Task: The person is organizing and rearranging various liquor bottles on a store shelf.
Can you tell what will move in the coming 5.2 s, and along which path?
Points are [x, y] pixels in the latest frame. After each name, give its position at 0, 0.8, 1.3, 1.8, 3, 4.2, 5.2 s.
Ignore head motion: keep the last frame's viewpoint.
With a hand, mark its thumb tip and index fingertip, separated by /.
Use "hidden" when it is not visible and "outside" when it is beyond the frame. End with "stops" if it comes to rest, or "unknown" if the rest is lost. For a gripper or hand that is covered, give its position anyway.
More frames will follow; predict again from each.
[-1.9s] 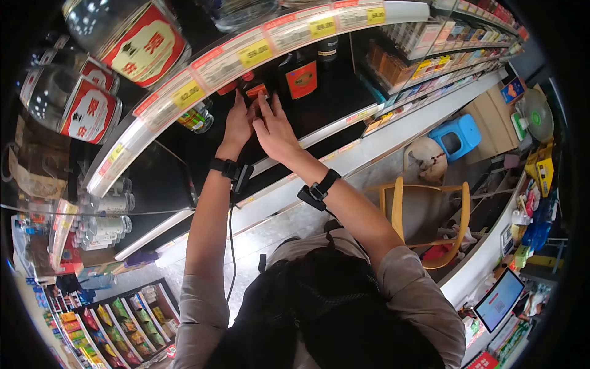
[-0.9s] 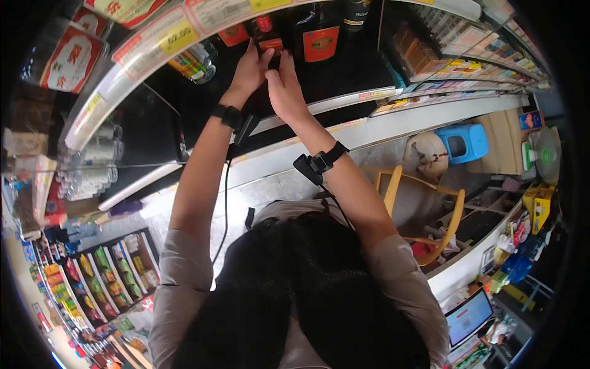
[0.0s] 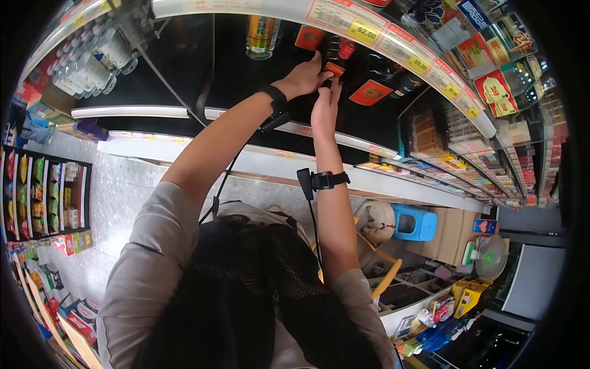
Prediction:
left hand: [334, 73]/[317, 49] [337, 76]/[320, 56] [336, 79]/[312, 55] [303, 101]/[293, 85] [171, 226]/[174, 228] [173, 214]/[176, 216] [172, 219]/[176, 220]
right hand: [326, 85]/[337, 78] [323, 127]/[331, 114] [319, 144]/[328, 128] [317, 145]/[326, 127] [267, 58]/[300, 42] [271, 60]/[298, 39] [246, 50]/[277, 31]

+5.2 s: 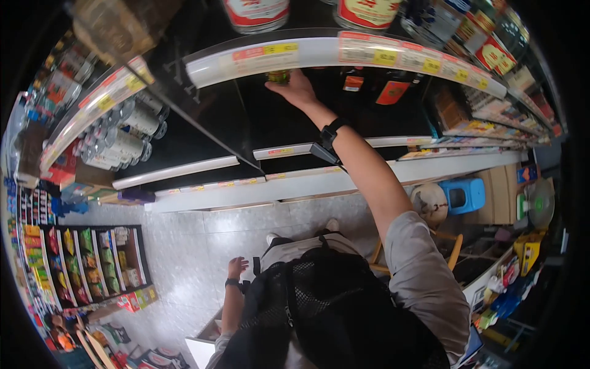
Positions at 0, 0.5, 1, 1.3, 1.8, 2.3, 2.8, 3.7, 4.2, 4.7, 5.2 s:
clear liquor bottle with yellow label: [278, 77] [275, 76] [269, 78] [267, 79] [268, 77] [267, 72] stops
medium dark bottle with red-orange label: [318, 65] [318, 65] [318, 65] [318, 65] [318, 65] [318, 65] [318, 59] [315, 60] [302, 63] [303, 65] hidden
left hand: [240, 257]/[244, 258] [243, 273]/[247, 274] [240, 264]/[245, 264] [241, 265]/[245, 265] [241, 268]/[245, 268] [237, 260]/[240, 260] [236, 257]/[239, 257] [244, 262]/[248, 263] stops
right hand: [268, 88]/[288, 61] [266, 81]/[272, 64] [260, 78]/[264, 65] [258, 78]/[263, 65] [266, 82]/[282, 63] [286, 80]/[310, 50] [293, 78]/[306, 54] [294, 45]/[305, 24] [288, 42]/[296, 28] [291, 53]/[301, 41] [284, 60]/[299, 44]

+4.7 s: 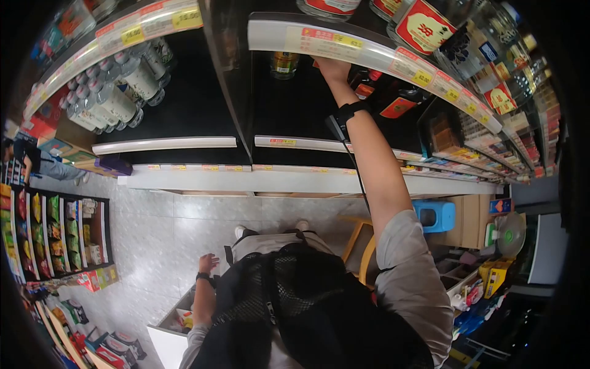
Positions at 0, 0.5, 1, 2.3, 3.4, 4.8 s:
left hand: [211, 254]/[214, 254] [213, 252]/[216, 251] [212, 253]/[214, 254] [212, 238]/[215, 239] [212, 257]/[216, 257] [211, 257]/[216, 258]
right hand: [310, 49]/[321, 40] [303, 54]/[320, 43] [303, 58]/[319, 44] [377, 63]/[382, 63] [373, 34]/[378, 31] [370, 36]/[376, 34]

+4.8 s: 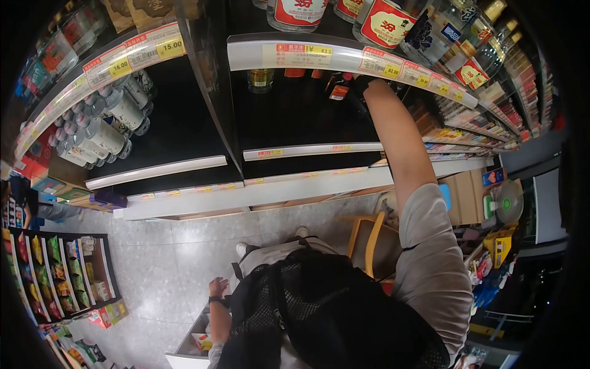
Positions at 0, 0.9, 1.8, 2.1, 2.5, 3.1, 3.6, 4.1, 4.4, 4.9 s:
small dark bottle with red cap and orange label: [339, 91] [339, 91] [339, 91] [339, 91] [339, 93] [333, 87] [317, 82] [326, 88] stops
small dark bottle with red cap and orange label: [316, 74] [317, 74] [326, 85] [325, 85] [326, 84] hidden hidden hidden hidden hidden
left hand: [217, 276]/[222, 277] [221, 275]/[225, 276] [219, 273]/[223, 274] [217, 270]/[221, 270] [214, 258]/[217, 260] [316, 126]/[310, 112] [320, 91]/[313, 73] [328, 95]/[318, 72] [336, 110]/[317, 88] [373, 105]/[348, 82]
right hand: [338, 38]/[344, 35] [347, 53]/[352, 49] [326, 50]/[328, 43] [326, 58]/[329, 49] [345, 80]/[352, 72] [332, 82]/[357, 72] [327, 88]/[345, 77] [336, 99]/[352, 85] [395, 112]/[398, 106] [376, 97]/[375, 86]

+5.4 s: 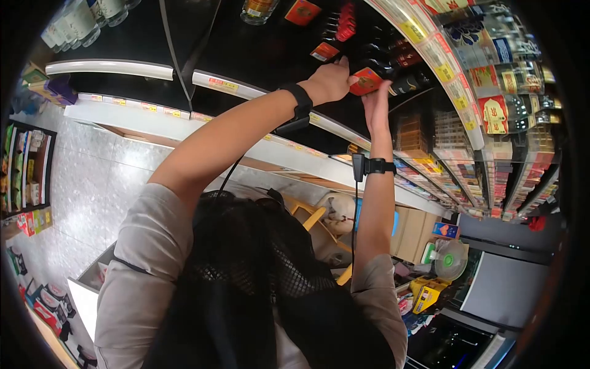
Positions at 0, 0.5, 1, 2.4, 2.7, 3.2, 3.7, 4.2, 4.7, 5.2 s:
large dark bottle with orange label: [366, 80] [365, 82] [370, 87] [364, 80] [359, 78] stops
left hand: [357, 75]/[344, 53] [286, 102]/[285, 82] [205, 114]/[206, 99] [340, 89]/[337, 68] [350, 87]/[335, 55] [358, 87]/[339, 59] [374, 29]/[372, 26] [379, 18]/[371, 28] [385, 25]/[375, 34] [386, 38]/[369, 28]
right hand: [389, 81]/[373, 69] [417, 54]/[406, 46] [405, 63]/[391, 61] [403, 77]/[386, 66] [399, 73]/[385, 60] [400, 64]/[385, 53] [404, 66]/[386, 52] [411, 71]/[382, 56] [411, 76]/[382, 61] [406, 84]/[377, 69]

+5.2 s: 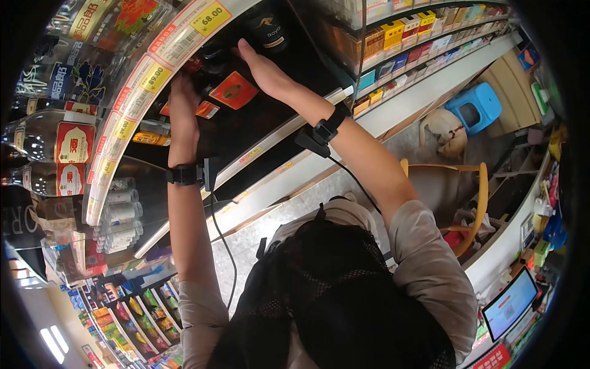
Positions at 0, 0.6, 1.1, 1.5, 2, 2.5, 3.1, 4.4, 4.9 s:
dark bottle with black Royal label: [270, 32] [266, 31] [267, 39] [262, 44] [262, 48] hidden hidden hidden hidden
clear bottle with white label and pink cap: hidden hidden hidden hidden hidden hidden hidden [207, 269] [121, 240]
left hand: [177, 73]/[183, 70] [192, 96]/[195, 92] [181, 142]/[184, 126] [187, 149]/[187, 133] [189, 178]/[182, 163] [204, 265]/[208, 260] [267, 293]/[270, 293] [207, 265]/[188, 254] [127, 235]/[121, 239]
right hand: [243, 43]/[240, 56] [251, 43]/[279, 11] [247, 42]/[252, 17] [243, 47]/[245, 25] [248, 44]/[249, 30] [283, 114]/[276, 110] [243, 182]/[251, 166] [215, 269]/[196, 259] [199, 260]/[185, 245]

